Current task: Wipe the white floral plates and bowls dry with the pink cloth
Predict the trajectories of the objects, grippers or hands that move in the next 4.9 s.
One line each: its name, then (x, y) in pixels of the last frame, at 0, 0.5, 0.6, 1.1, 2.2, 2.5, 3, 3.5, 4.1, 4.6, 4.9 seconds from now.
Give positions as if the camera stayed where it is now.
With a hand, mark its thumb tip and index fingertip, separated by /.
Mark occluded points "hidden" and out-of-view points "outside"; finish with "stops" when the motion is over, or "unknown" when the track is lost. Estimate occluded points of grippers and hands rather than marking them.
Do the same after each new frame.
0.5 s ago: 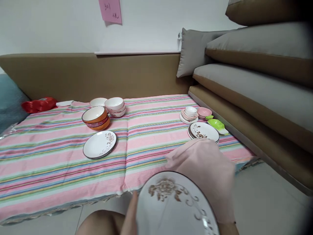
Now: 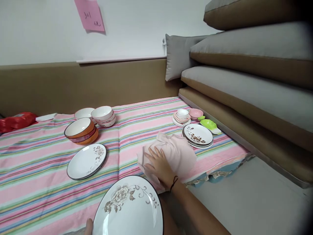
large white floral plate: (162, 214) (151, 198) (164, 192) (172, 180) (177, 194) (176, 210) (173, 222) (203, 163) (200, 134) stops
small white plate with brown flowers: (198, 134) (198, 134) (198, 134) (199, 133) (187, 171) (179, 196) (173, 204) (202, 155) (202, 131) stops
right hand: (146, 164)/(145, 154) (206, 144)/(206, 144) (207, 141)/(208, 142) (209, 139)/(209, 139) unknown

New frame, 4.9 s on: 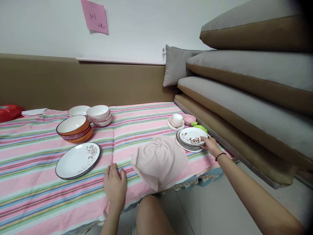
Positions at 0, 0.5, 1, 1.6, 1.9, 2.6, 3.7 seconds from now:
small white plate with brown flowers: (193, 136) (192, 138) (192, 137) (193, 139) (192, 134) (155, 128) (160, 132)
left hand: (121, 169)/(116, 163) (121, 169)/(116, 163) (121, 168)/(117, 163) (120, 170)/(117, 164) (119, 171)/(116, 164) (118, 175)/(116, 166) unknown
right hand: (199, 138)/(200, 137) (200, 138)/(200, 141) (203, 136)/(202, 141) (201, 142)/(203, 142) (200, 133)/(201, 134) (163, 132)/(162, 133) (149, 188)/(148, 180)

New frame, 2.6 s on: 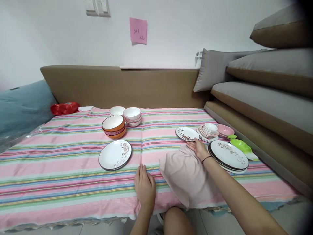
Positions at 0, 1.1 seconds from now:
pink cloth: (186, 175) (194, 171)
small white plate with brown flowers: (187, 134) (197, 140)
right hand: (194, 139)/(192, 140) (182, 199)/(180, 190)

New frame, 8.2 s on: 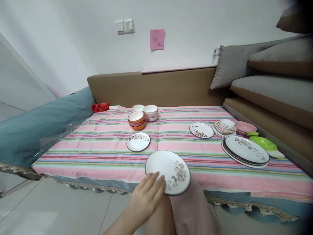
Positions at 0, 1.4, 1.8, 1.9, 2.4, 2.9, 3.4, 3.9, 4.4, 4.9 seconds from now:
pink cloth: hidden hidden hidden hidden (181, 150) (179, 154) (181, 160) (183, 165) (179, 164) (182, 165)
large white floral plate: (168, 172) (181, 141) (177, 150) (177, 150) (179, 148) (177, 153) (178, 159) (175, 161) stops
left hand: (158, 190)/(166, 183) (171, 134)/(173, 132) (169, 138)/(173, 140) (168, 139)/(173, 141) (168, 135)/(176, 138) (163, 140)/(174, 143) (163, 146)/(172, 147) (160, 152)/(162, 158) stops

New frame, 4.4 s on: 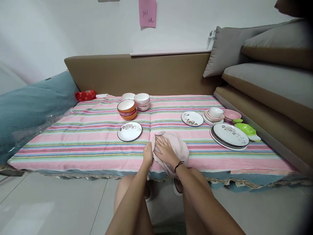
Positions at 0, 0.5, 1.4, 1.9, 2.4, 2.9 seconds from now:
pink cloth: (170, 151) (173, 152) (178, 160) (175, 154) (172, 153) (177, 152)
right hand: (155, 149)/(153, 141) (157, 153)/(153, 145) (169, 149)/(164, 143) (165, 145)/(161, 139) (159, 151)/(154, 145) (161, 148)/(163, 138)

